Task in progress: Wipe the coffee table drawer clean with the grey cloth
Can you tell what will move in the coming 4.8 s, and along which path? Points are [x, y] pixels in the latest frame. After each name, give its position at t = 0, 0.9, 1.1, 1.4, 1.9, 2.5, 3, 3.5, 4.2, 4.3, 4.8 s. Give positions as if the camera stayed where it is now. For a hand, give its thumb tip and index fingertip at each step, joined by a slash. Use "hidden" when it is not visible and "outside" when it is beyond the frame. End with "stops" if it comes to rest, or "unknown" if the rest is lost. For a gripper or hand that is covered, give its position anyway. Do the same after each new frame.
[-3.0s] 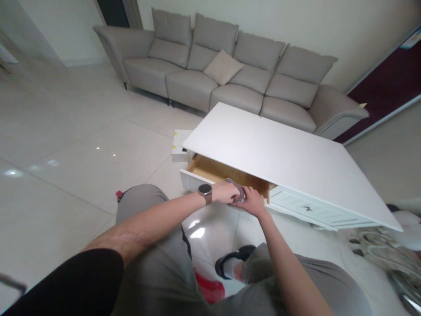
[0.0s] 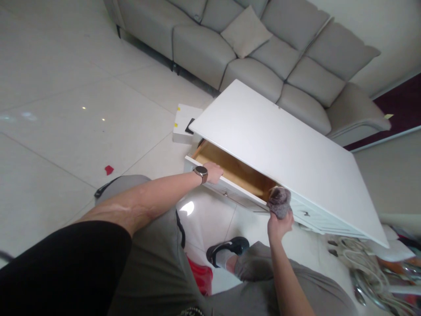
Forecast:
grey cloth: hidden [229, 181] [231, 183] [243, 191] [263, 200] [271, 198] [271, 199] [271, 199] [270, 200] [269, 200] [233, 181]
left hand: [216, 181]/[217, 179] [218, 182]/[215, 179] [219, 183]/[217, 179] [217, 182]/[216, 179] [216, 181]/[217, 179] [216, 181]/[217, 179] [216, 180]/[217, 179] [212, 180]/[216, 175] [202, 176]/[208, 171] stops

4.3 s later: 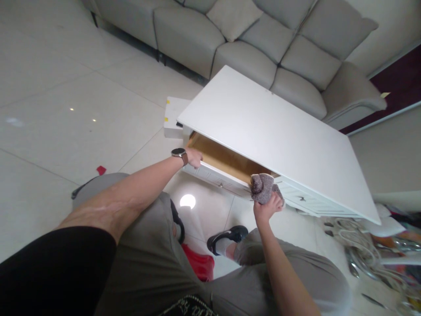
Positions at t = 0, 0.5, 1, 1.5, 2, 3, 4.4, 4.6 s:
grey cloth: [264, 188] [227, 172] [224, 172] [288, 198] [257, 208] [245, 202] [227, 193] [244, 199]
right hand: [257, 197]/[269, 191] [225, 185]/[233, 173] [225, 185]/[229, 171] [276, 205]/[287, 201] [249, 201]/[252, 202] [244, 199]/[243, 199] [228, 190]/[229, 192] [247, 198]/[247, 200]

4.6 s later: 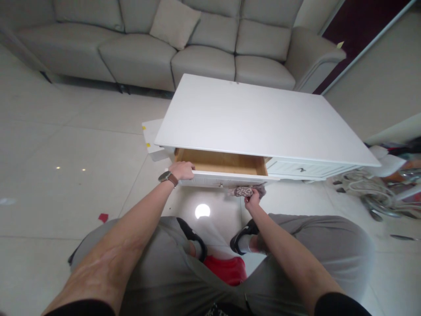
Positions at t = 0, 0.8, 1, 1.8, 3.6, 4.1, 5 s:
grey cloth: [249, 191] [233, 190] [256, 190] [247, 184] [238, 190] [242, 191] [235, 190]
right hand: [251, 189]/[252, 191] [237, 189]/[238, 191] [261, 189]/[262, 190] [241, 182]/[243, 182] [243, 188]/[244, 189] [237, 191]/[239, 191] [234, 189]/[236, 191]

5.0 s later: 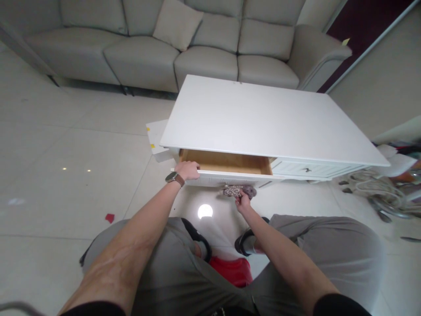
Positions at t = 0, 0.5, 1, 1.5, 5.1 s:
grey cloth: [239, 190] [268, 186] [260, 177] [255, 178] [238, 181]
left hand: [196, 178]/[199, 173] [196, 178]/[199, 173] [196, 178]/[199, 173] [176, 173]/[177, 173] unknown
right hand: [239, 189]/[240, 192] [264, 182]/[264, 183] [253, 177]/[254, 176] [243, 177]/[247, 175] [231, 188]/[223, 188]

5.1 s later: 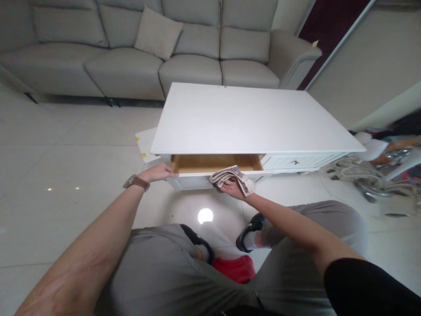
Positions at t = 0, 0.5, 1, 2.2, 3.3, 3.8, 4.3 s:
grey cloth: [232, 179] [269, 174] [224, 174] [262, 172] [222, 175] [269, 174] [264, 174]
right hand: [225, 187]/[217, 187] [262, 182]/[260, 182] [211, 181]/[208, 173] [256, 177]/[255, 168] [214, 184]/[211, 170] [263, 179]/[262, 166] [257, 180]/[253, 169]

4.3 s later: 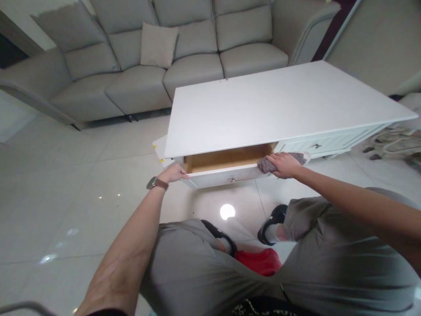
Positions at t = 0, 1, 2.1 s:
grey cloth: [279, 163] [226, 170] [226, 172]
right hand: [272, 170]/[266, 160] [217, 179]/[214, 170] [219, 180]/[215, 170]

